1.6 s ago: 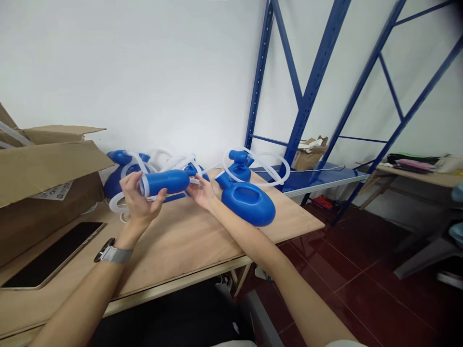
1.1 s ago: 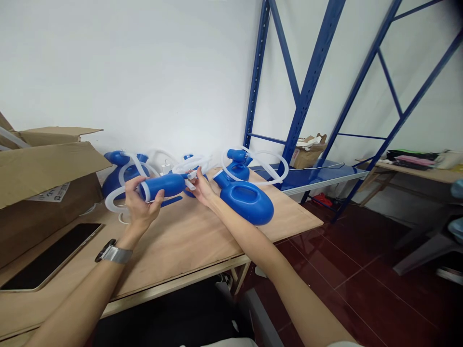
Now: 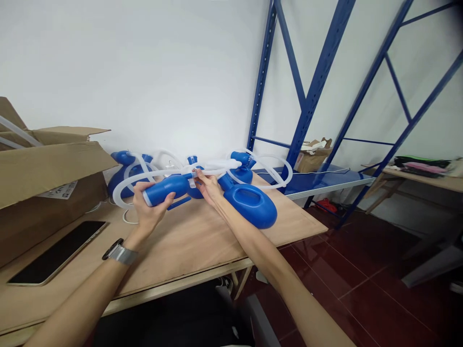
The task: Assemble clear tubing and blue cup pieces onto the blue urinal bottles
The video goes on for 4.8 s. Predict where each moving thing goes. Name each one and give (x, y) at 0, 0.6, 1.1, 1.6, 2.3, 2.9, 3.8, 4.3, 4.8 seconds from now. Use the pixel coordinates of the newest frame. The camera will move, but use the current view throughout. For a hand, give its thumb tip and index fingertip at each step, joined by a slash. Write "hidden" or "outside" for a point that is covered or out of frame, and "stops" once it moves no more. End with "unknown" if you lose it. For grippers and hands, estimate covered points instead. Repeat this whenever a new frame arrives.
blue cup piece with handle: (167, 189) (168, 190) (179, 188) stops
coiled clear tubing with cap: (216, 167) (212, 163) (206, 152) (217, 150) (218, 155) stops
left hand: (172, 191)/(152, 184) (174, 195)/(153, 185) (176, 199)/(177, 201) (171, 198)/(180, 202) (168, 197)/(177, 198) (168, 197)/(176, 196) stops
right hand: (195, 169)/(195, 171) (191, 169)/(190, 172) (197, 163)/(199, 178) (197, 169)/(206, 179) (199, 165)/(194, 178) (197, 166)/(196, 182) stops

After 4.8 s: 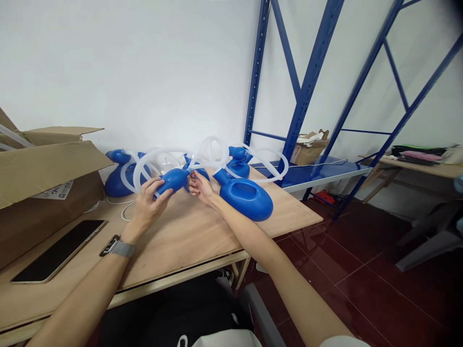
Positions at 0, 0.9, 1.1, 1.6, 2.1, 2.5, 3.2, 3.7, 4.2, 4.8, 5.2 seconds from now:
blue cup piece with handle: (173, 181) (172, 180) (173, 182) (172, 181) (174, 182) (168, 183) (159, 185) (152, 182) (152, 185) (153, 189) (148, 189)
coiled clear tubing with cap: (212, 152) (210, 153) (211, 153) (211, 153) (210, 153) (208, 155) (213, 157) (219, 172) (223, 168) (215, 172) (211, 172)
left hand: (168, 193)/(173, 191) (170, 193)/(170, 190) (171, 194)/(171, 191) (171, 194)/(170, 190) (172, 194)/(170, 189) (171, 194)/(162, 184) (149, 189)/(135, 176) (134, 178)/(145, 188) unknown
right hand: (192, 168)/(193, 178) (190, 170)/(192, 179) (191, 169)/(192, 178) (189, 170)/(190, 178) (190, 171)/(192, 179) (186, 174)/(188, 180) (189, 167)/(188, 173) (185, 171)/(188, 171) (195, 162)/(197, 164) (178, 181)/(178, 178) (175, 184)/(174, 181)

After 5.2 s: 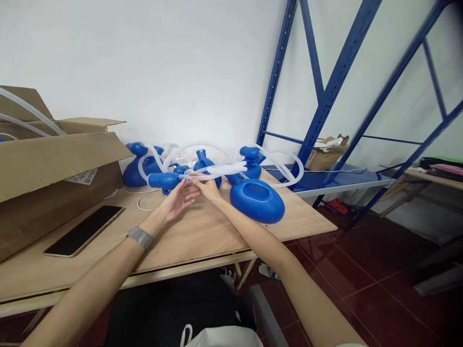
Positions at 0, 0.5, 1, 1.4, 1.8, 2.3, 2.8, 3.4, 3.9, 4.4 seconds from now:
blue cup piece with handle: (163, 181) (160, 177) (170, 178) (163, 173) (161, 172) (159, 174) (158, 178) (163, 185) (167, 186) (170, 184)
left hand: (186, 178)/(194, 184) (184, 179)/(188, 181) (191, 182)/(181, 194) (186, 178)/(188, 180) (187, 178)/(188, 180) (188, 179)/(189, 182) (187, 179)/(187, 187) (185, 179)/(186, 187) (184, 182)/(181, 186) (182, 182)/(183, 183)

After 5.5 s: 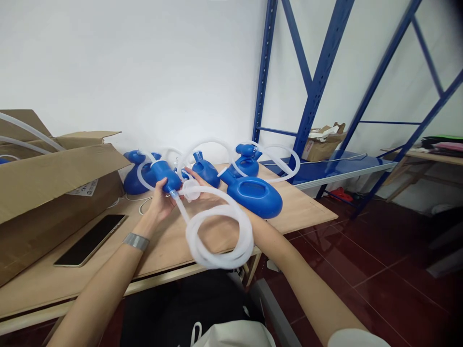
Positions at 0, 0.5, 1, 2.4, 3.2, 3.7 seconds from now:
blue cup piece with handle: (165, 176) (135, 171) (98, 164) (186, 183) (219, 209) (216, 203)
coiled clear tubing with cap: (218, 234) (198, 233) (189, 191) (198, 195) (181, 183) (172, 184)

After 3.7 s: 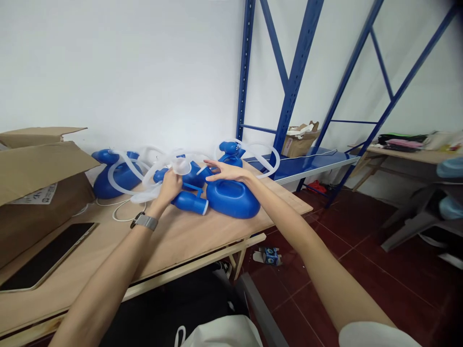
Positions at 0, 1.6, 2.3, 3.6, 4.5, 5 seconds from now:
coiled clear tubing with cap: (150, 185) (157, 217) (154, 215) (157, 209) (160, 205) (148, 199)
right hand: (206, 179)/(203, 161) (212, 168)/(211, 171) (214, 172)/(220, 169) (217, 184)/(216, 178) (217, 183)/(219, 176) (216, 165)/(218, 165)

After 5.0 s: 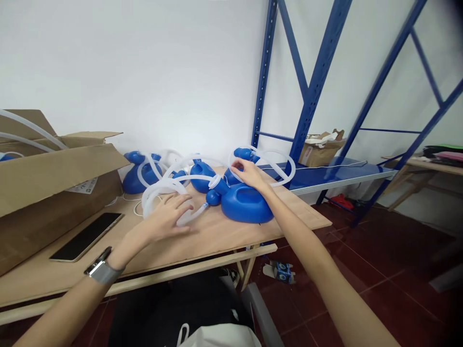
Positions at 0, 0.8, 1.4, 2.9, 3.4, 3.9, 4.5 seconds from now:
blue cup piece with handle: (213, 198) (190, 228) (112, 160) hidden hidden hidden (123, 181)
coiled clear tubing with cap: (165, 198) (149, 191) (154, 199) hidden hidden hidden (144, 200)
blue urinal bottle: (246, 203) (245, 201) (242, 198) (235, 198) stops
left hand: (194, 227)/(194, 211) (160, 222)/(173, 216) (122, 185)/(137, 186) unknown
right hand: (229, 171)/(231, 171) (223, 188)/(225, 178) (220, 186)/(222, 177) (248, 155)/(254, 153) (234, 159)/(236, 148) (235, 162)/(233, 155) (228, 163)/(231, 155)

